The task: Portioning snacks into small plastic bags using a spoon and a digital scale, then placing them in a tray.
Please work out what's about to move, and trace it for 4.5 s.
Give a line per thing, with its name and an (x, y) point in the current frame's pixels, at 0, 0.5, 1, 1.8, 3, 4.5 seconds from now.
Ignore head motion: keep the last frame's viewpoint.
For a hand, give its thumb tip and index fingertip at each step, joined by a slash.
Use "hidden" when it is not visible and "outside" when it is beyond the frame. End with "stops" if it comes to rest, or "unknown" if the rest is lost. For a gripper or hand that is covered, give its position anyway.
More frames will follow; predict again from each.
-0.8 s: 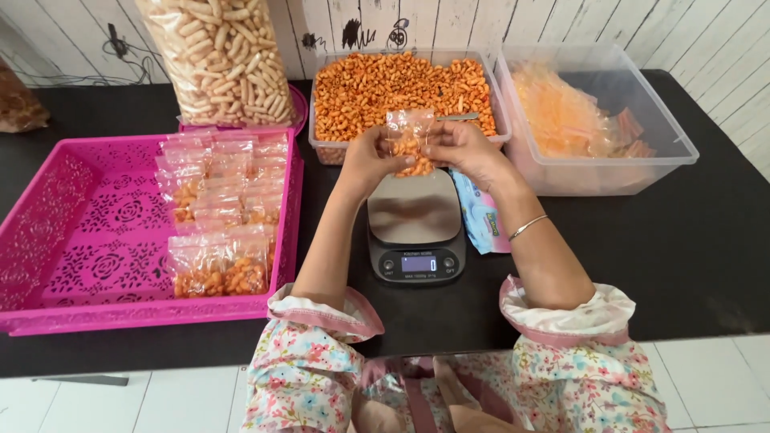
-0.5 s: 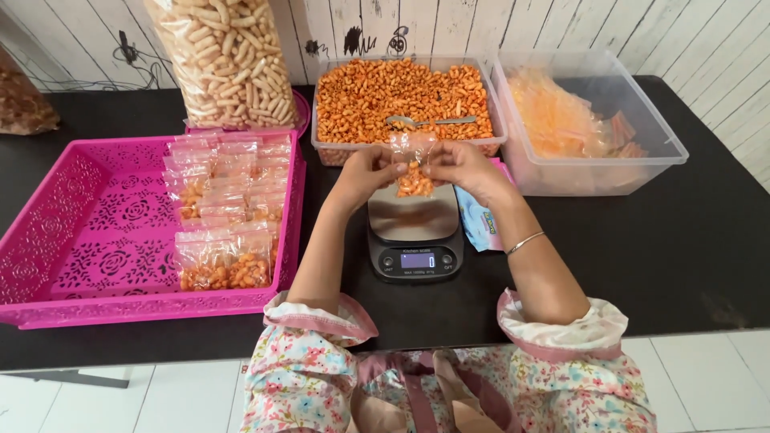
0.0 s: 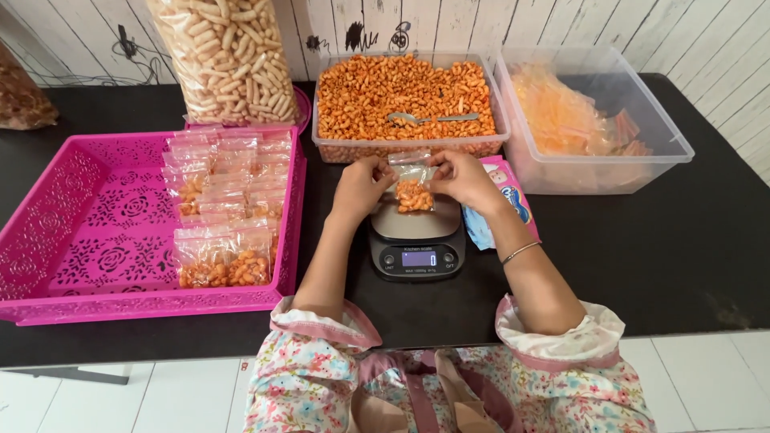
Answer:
small clear bag of orange snacks: (413, 185) (414, 188) (414, 188) (414, 188) (412, 171) (131, 179)
left hand: (393, 178)/(390, 173) (371, 148)/(363, 145) (364, 144)/(359, 147) (381, 151)/(375, 154) (416, 153)/(411, 141) (103, 155)/(101, 141)
right hand: (424, 189)/(428, 166) (452, 157)/(458, 146) (458, 153)/(459, 146) (424, 162)/(426, 155) (420, 154)/(426, 135) (159, 159)/(154, 137)

